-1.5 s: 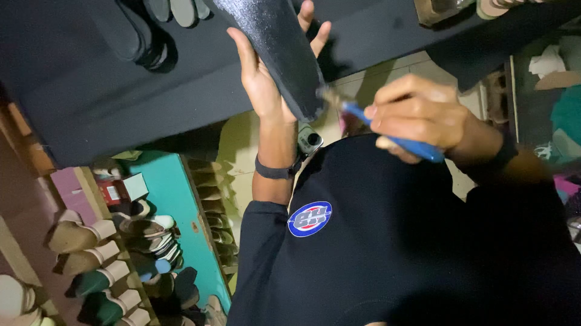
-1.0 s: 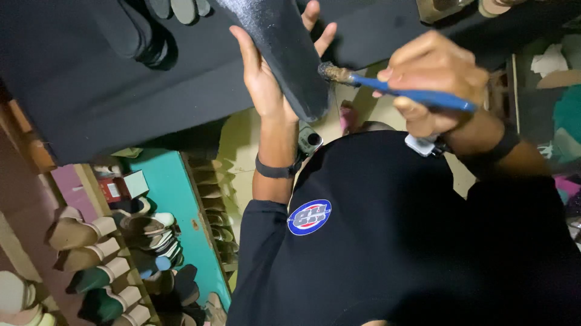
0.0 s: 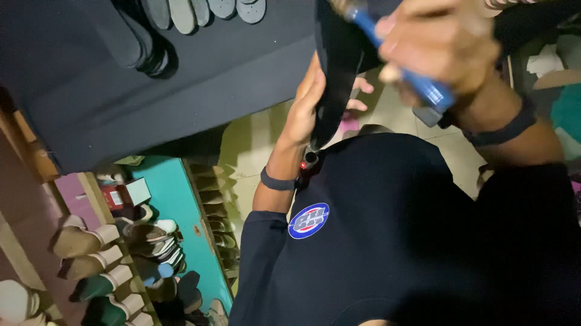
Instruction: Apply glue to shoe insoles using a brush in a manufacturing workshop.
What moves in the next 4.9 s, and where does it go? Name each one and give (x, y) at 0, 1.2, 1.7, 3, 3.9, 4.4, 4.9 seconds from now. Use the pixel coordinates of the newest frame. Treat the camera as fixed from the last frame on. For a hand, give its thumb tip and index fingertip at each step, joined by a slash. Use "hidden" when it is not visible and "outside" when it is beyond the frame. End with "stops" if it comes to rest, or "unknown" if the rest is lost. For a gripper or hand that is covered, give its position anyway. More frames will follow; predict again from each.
blue-handled glue brush: (392, 51) (428, 25) (410, 40) (401, 81) (429, 40) (435, 26) (432, 13)
black insole: (339, 56) (333, 57) (319, 59) (317, 57) (332, 63) (341, 62) (346, 62)
left hand: (317, 71)/(333, 37) (294, 75)/(321, 42) (285, 79)/(317, 55) (284, 68)/(330, 58) (301, 79)/(332, 61) (309, 87)/(337, 62) (314, 88)/(343, 65)
right hand: (380, 66)/(393, 46) (399, 52)/(400, 34) (393, 65)/(407, 41) (394, 89)/(400, 74) (412, 56)/(425, 36) (429, 44)/(438, 22) (407, 45)/(419, 25)

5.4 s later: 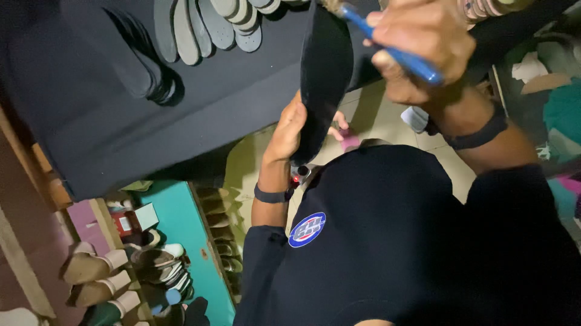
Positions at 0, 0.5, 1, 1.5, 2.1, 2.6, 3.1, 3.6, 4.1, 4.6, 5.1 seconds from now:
blue-handled glue brush: (381, 40) (386, 29) (363, 63) (374, 111) (384, 137) (378, 144) (368, 127) (382, 121) (388, 129) (400, 98) (433, 22)
black insole: (325, 78) (325, 80) (310, 71) (296, 66) (301, 71) (300, 71) (302, 70) (304, 70) (303, 68) (271, 67) (248, 74)
left hand: (300, 105)/(327, 81) (296, 108)/(325, 84) (272, 82)/(310, 57) (263, 64)/(311, 48) (269, 57)/(312, 43) (272, 57)/(294, 45) (272, 58)/(292, 44) (270, 56)/(303, 41) (265, 56)/(306, 40) (238, 70)/(277, 48) (230, 94)/(260, 75)
right hand: (375, 53)/(377, 36) (383, 49)/(390, 23) (353, 101)/(357, 79) (347, 134)/(347, 120) (345, 153)/(345, 141) (333, 162)/(334, 151) (330, 152)/(330, 136) (337, 150)/(338, 132) (350, 150)/(350, 133) (387, 99)/(385, 88) (437, 17)/(436, 6)

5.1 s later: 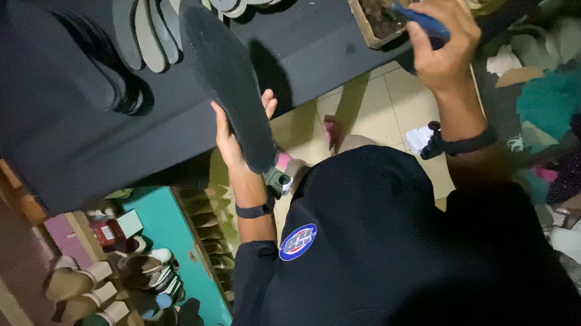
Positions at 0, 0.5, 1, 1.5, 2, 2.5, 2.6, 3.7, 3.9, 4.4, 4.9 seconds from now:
blue-handled glue brush: (416, 18) (382, 43) (388, 20) stops
black insole: (229, 83) (241, 73) (320, 61) (509, 84) outside outside outside outside outside hidden hidden
left hand: (211, 105)/(241, 84) (222, 99)/(256, 81) (289, 69)/(329, 50) (477, 82)/(518, 68) outside outside outside outside outside outside outside
right hand: (418, 22)/(417, 11) (381, 56)/(382, 41) (395, 105)/(399, 91) (486, 157)/(496, 141) outside outside outside outside outside outside outside

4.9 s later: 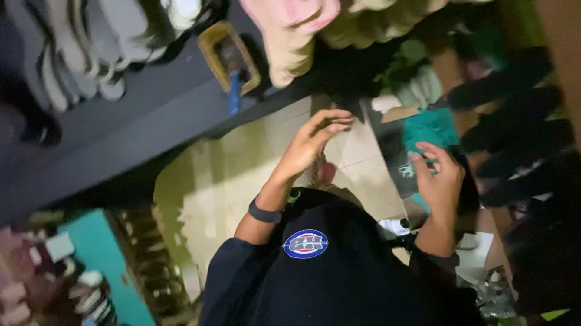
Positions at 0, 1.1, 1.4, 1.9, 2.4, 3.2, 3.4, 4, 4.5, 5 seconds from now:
blue-handled glue brush: (234, 85) (234, 85) (234, 85) (234, 85) (234, 85) (234, 85) (234, 85) (234, 85) (202, 72) (221, 69)
black insole: outside outside outside outside outside outside outside (53, 116) (90, 122) (87, 128)
left hand: (335, 127)/(345, 115) outside outside outside outside outside outside outside/(24, 83) (7, 118)/(61, 86) (6, 125)/(69, 95)
right hand: (415, 155)/(419, 144) outside outside outside outside outside outside (99, 132)/(84, 98) (149, 91)/(134, 77) (150, 75)/(148, 65)

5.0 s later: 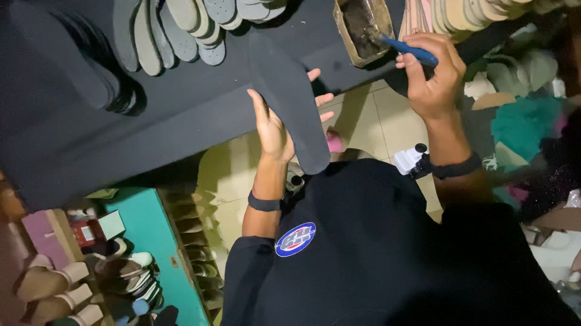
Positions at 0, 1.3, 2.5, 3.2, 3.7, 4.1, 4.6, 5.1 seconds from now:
blue-handled glue brush: (401, 48) (424, 52) (407, 91) (360, 132) (381, 49) (365, 108) (382, 78) (373, 117)
black insole: (289, 100) (315, 91) (320, 92) (304, 92) (321, 99) (324, 95) (332, 100) (316, 91)
left hand: (247, 90)/(300, 66) (277, 78)/(330, 59) (293, 82)/(339, 65) (275, 82)/(322, 61) (293, 87)/(338, 68) (296, 79)/(345, 69) (299, 82)/(349, 73) (281, 77)/(330, 56)
right hand: (407, 52)/(410, 42) (432, 53)/(445, 42) (420, 92)/(426, 77) (357, 142)/(357, 130) (377, 66)/(383, 55) (358, 128)/(365, 117) (377, 94)/(388, 85) (378, 129)/(381, 118)

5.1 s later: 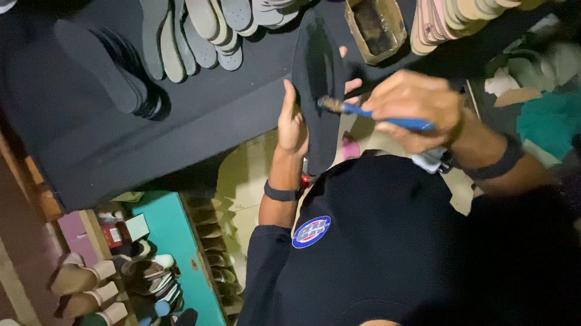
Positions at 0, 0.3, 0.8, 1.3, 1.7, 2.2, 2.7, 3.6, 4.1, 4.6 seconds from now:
blue-handled glue brush: (376, 114) (378, 78) (375, 121) (370, 140) (385, 94) (387, 109) (372, 101) (380, 93) (378, 135) (389, 83)
black insole: (319, 91) (332, 98) (321, 92) (320, 96) (322, 93) (320, 87) (324, 86) (319, 80) (320, 81) (331, 87)
left hand: (285, 78)/(332, 56) (298, 85)/(344, 68) (281, 81)/(327, 52) (281, 83)/(324, 55) (284, 83)/(327, 54) (280, 78)/(325, 45) (295, 82)/(338, 65) (275, 76)/(326, 54) (273, 68)/(329, 52) (301, 86)/(331, 59)
right hand: (378, 124)/(380, 112) (373, 94)/(381, 83) (375, 134)/(379, 124) (364, 153)/(367, 143) (380, 107)/(388, 97) (389, 117)/(391, 107) (366, 108)/(376, 100) (371, 108)/(385, 97) (371, 149)/(379, 134) (378, 83)/(388, 71)

